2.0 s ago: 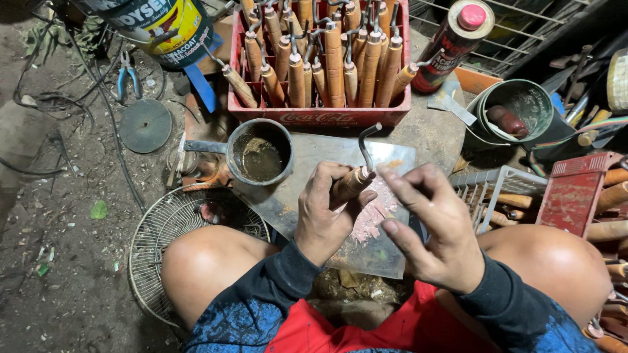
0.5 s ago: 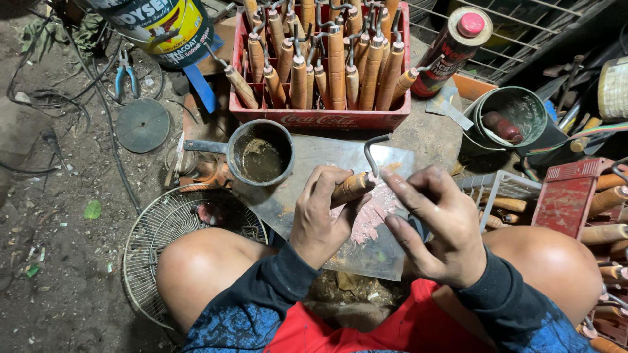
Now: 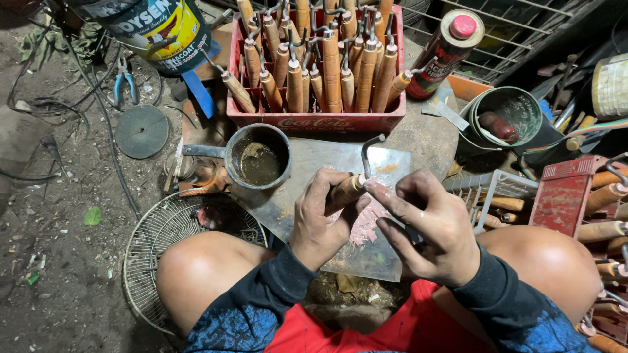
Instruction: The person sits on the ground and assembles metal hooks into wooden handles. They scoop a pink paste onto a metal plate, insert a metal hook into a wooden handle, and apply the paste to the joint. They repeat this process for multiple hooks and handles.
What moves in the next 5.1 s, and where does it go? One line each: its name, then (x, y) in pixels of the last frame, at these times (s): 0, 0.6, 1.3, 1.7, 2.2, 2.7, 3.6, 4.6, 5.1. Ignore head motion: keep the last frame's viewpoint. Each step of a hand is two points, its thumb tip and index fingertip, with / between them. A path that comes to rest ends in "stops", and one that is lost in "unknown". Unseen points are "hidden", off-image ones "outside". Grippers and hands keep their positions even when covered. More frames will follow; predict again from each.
wooden handle with fitted metal hook: (346, 191) (349, 192) (347, 192) (346, 195) (349, 193) (352, 188) (359, 193) (354, 193) (353, 191)
left hand: (366, 199)/(348, 180) (364, 198)/(345, 178) (366, 199)/(354, 175) (368, 201)/(354, 177) (368, 202)/(353, 176) (364, 202)/(367, 186) (374, 206)/(370, 184) (357, 203)/(354, 176) (360, 196)/(352, 173)
right hand: (388, 224)/(375, 186) (383, 225)/(373, 183) (381, 224)/(367, 179) (382, 229)/(364, 182) (389, 222)/(380, 174) (389, 224)/(377, 175) (381, 219)/(368, 175) (383, 222)/(372, 177) (386, 226)/(373, 178)

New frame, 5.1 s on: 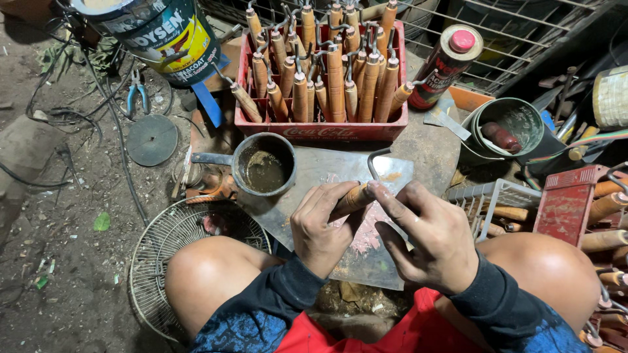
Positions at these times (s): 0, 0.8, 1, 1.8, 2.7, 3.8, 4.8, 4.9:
wooden handle with fitted metal hook: (354, 199) (352, 198) (348, 197) (328, 190) (254, 97) (311, 87) stops
left hand: (361, 204)/(353, 182) (332, 210)/(343, 186) (333, 206)/(341, 185) (350, 193)/(330, 180) (270, 101)/(248, 101) (268, 100)/(240, 86) (408, 240)/(416, 207) (441, 257)/(447, 226)
right hand: (386, 233)/(373, 186) (387, 227)/(374, 190) (385, 227)/(373, 189) (381, 220)/(371, 184) (392, 223)/(379, 186) (384, 212)/(374, 174) (506, 165)/(518, 139) (492, 182)/(504, 164)

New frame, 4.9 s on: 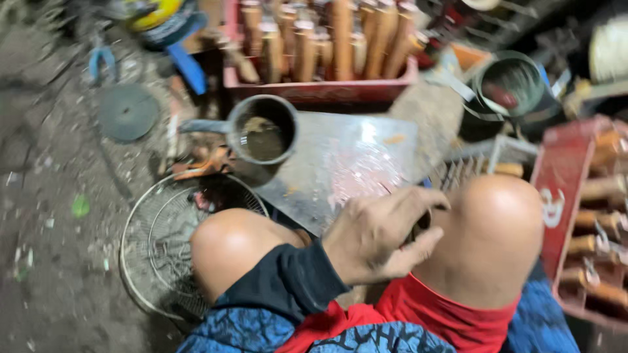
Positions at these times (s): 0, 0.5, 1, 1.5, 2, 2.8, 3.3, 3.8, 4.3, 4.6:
wooden handle with metal collar: hidden hidden hidden (483, 146) (340, 222) (330, 232) (333, 231) (348, 236) (338, 240) (336, 236)
left hand: (434, 233)/(438, 199) (426, 159)/(419, 142) (433, 161)/(428, 140) (377, 153)/(401, 159) (336, 233)/(335, 206) (327, 237)/(326, 220) (328, 240)/(324, 220) (315, 218)/(297, 204) (318, 212)/(301, 201) (321, 213)/(303, 203)
right hand: (480, 134)/(491, 114) (473, 169)/(481, 162) (506, 175)/(531, 158) (475, 266)/(497, 210) (358, 215)/(350, 177) (350, 238)/(337, 211) (345, 242)/(337, 218) (359, 247)/(345, 228) (348, 252)/(338, 231) (347, 250)/(336, 227)

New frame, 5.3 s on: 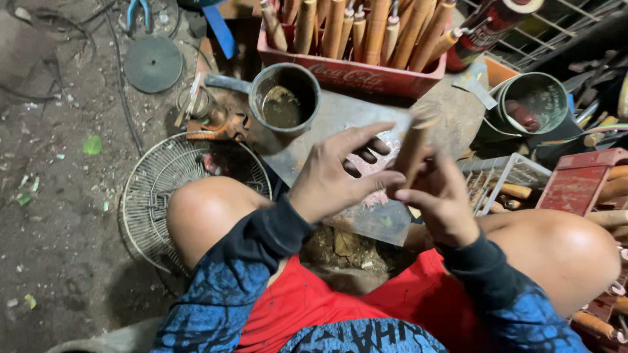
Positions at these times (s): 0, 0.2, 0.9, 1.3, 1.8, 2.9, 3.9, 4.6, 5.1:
wooden handle with metal collar: (412, 152) (396, 168) (388, 160) (251, 153) (212, 188) (208, 172) (211, 161) (391, 137) (409, 136)
bent metal hook: hidden hidden hidden hidden hidden hidden (148, 189) (315, 135) (336, 137)
left hand: (395, 177)/(386, 126) (394, 184)/(402, 149) (342, 202)/(333, 160) (209, 215)/(209, 212) (263, 214)/(263, 210) (203, 203)/(199, 193) (133, 216)/(138, 210) (280, 156)/(282, 144) (308, 163)/(307, 152)
right hand: (401, 193)/(410, 153) (383, 187)/(385, 155) (369, 184)/(362, 150) (254, 169)/(244, 162) (207, 209)/(192, 191) (214, 199)/(193, 192) (235, 168)/(190, 144) (383, 158)/(380, 120) (436, 159)/(417, 109)

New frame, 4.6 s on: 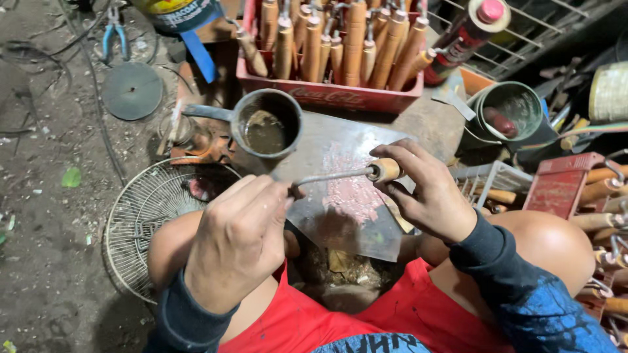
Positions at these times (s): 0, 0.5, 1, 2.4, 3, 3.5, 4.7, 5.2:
wooden handle with metal collar: (389, 170) (405, 167) (390, 188) (365, 190) (201, 217) (204, 207) (416, 175) (417, 172)
bent metal hook: (319, 179) (337, 176) (359, 201) (222, 177) hidden hidden hidden hidden
left hand: (285, 202)/(286, 191) (311, 203)/(310, 193) (355, 217)/(351, 219) (189, 183)/(224, 181) (219, 230)/(224, 236) (195, 247)/(187, 244) (329, 121)/(342, 121) (326, 125)/(339, 123)
right hand: (382, 190)/(377, 154) (433, 187)/(412, 141) (429, 201)/(395, 163) (355, 226)/(341, 199) (200, 245)/(191, 219) (202, 234)/(202, 218) (409, 199)/(409, 175) (417, 195)/(418, 161)

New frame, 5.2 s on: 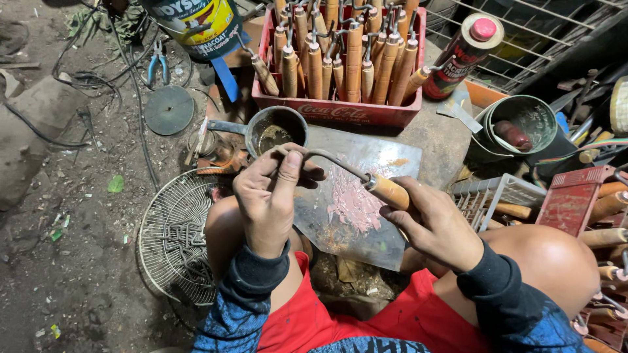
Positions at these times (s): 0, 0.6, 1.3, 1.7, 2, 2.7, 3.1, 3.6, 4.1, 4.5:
wooden handle with metal collar: (390, 192) (383, 209) (385, 210) (313, 190) (221, 230) (220, 237) (214, 239) (186, 249) (195, 243) (189, 239)
bent metal hook: (324, 155) (352, 183) (296, 166) (232, 194) (225, 240) hidden hidden hidden hidden hidden
left hand: (295, 156)/(308, 153) (341, 181)/(348, 182) (270, 172)/(290, 176) (206, 220)/(216, 208) (207, 251)/(216, 248) (244, 257)/(245, 257) (223, 251)/(226, 251) (166, 280)/(169, 277) (225, 282)/(220, 285) (212, 273)/(210, 282)
right hand: (390, 214)/(391, 183) (382, 232)/(366, 234) (377, 229)/(370, 219) (313, 214)/(305, 192) (225, 248)/(199, 222) (235, 252)/(202, 231) (229, 253)/(196, 234) (199, 260)/(178, 248) (209, 251)/(189, 242) (201, 248)/(184, 236)

